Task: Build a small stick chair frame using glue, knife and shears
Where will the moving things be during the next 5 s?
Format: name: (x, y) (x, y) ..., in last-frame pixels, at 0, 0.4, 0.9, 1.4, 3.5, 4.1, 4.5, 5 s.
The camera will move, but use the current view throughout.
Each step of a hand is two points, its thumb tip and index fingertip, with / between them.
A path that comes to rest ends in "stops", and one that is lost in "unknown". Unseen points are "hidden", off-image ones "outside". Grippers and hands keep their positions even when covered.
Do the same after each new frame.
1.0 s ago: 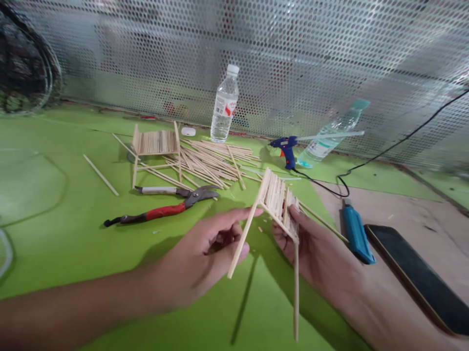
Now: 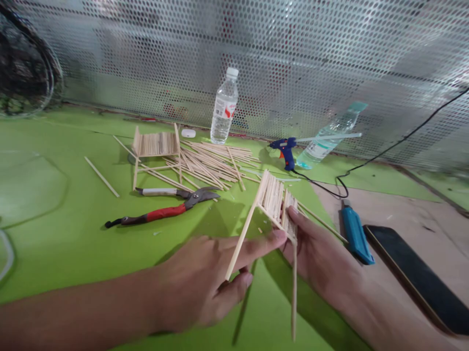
slatted stick chair frame with two long legs: (276, 210) (273, 207) (279, 204) (270, 204) hidden (278, 204) (292, 208) (345, 230)

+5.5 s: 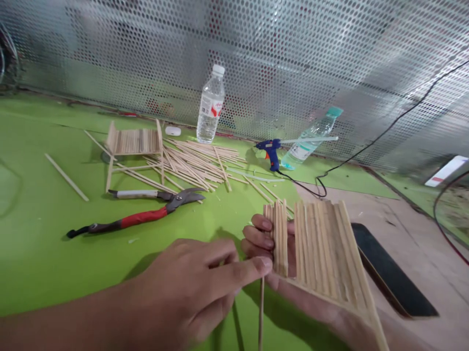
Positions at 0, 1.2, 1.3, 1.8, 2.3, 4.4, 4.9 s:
slatted stick chair frame with two long legs: (317, 255) (296, 242) (294, 241) (249, 218) (242, 225) (225, 271) (225, 271)
left hand: (229, 284)/(272, 264) (232, 289)/(255, 288) (233, 263)/(245, 273) (217, 213)/(220, 205) (219, 211)/(218, 226) unknown

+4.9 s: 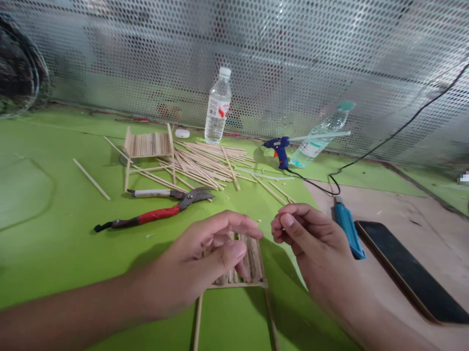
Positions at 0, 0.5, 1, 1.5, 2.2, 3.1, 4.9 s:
left hand: (250, 244)/(259, 234) (238, 231)/(248, 209) (240, 244)/(254, 235) (261, 301)/(285, 283) (258, 276)/(265, 263) outside/(280, 329) (257, 326)/(254, 327)
right hand: (280, 214)/(281, 215) (273, 221)/(272, 215) (269, 227)/(271, 226) (251, 284)/(262, 255) (255, 282)/(244, 236) (259, 302)/(251, 242) unknown

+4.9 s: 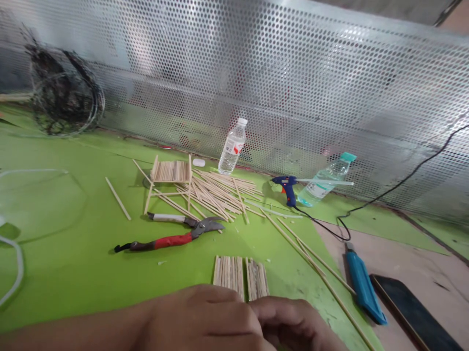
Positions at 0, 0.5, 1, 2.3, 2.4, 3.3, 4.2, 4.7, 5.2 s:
left hand: outside outside (262, 312)/(262, 312) (259, 279)/(256, 288) (258, 275)/(254, 290) (241, 236)/(242, 245) (234, 228)/(234, 236) (218, 213)/(218, 242) unknown

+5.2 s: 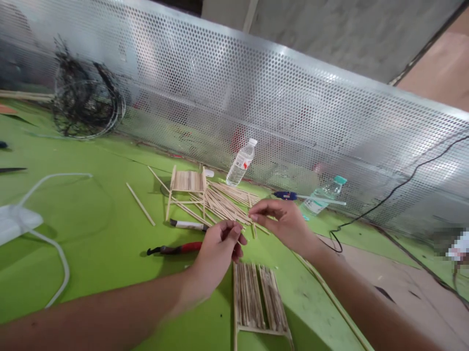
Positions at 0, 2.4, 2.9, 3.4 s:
right hand: (248, 214)/(248, 216) (327, 253)/(313, 245) (308, 244)/(307, 242) (295, 256)/(296, 250)

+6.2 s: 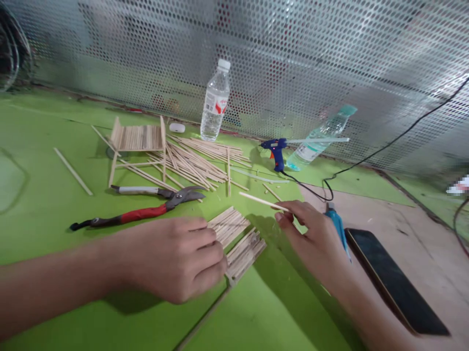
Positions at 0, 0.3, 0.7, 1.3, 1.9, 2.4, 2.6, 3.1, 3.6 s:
slatted stick chair frame with two long legs: (234, 242) (235, 243) (235, 241) (227, 245) stops
short wooden stick: (264, 202) (255, 211) (245, 226) (240, 229) (250, 210) (253, 214) (258, 229) (234, 240) (235, 241)
left hand: (215, 270)/(217, 263) (209, 256)/(219, 256) (209, 254)/(217, 255) (217, 249)/(228, 239) (219, 272)/(230, 240) (217, 261)/(231, 241) (214, 244)/(227, 239) (211, 240)/(224, 246) (211, 241)/(220, 247)
right hand: (280, 213)/(271, 207) (271, 219)/(265, 221) (262, 228)/(257, 234) (258, 235)/(261, 249) (265, 220)/(264, 230) (283, 216)/(271, 213) (284, 219)/(271, 219) (265, 229)/(250, 231) (267, 229)/(250, 232)

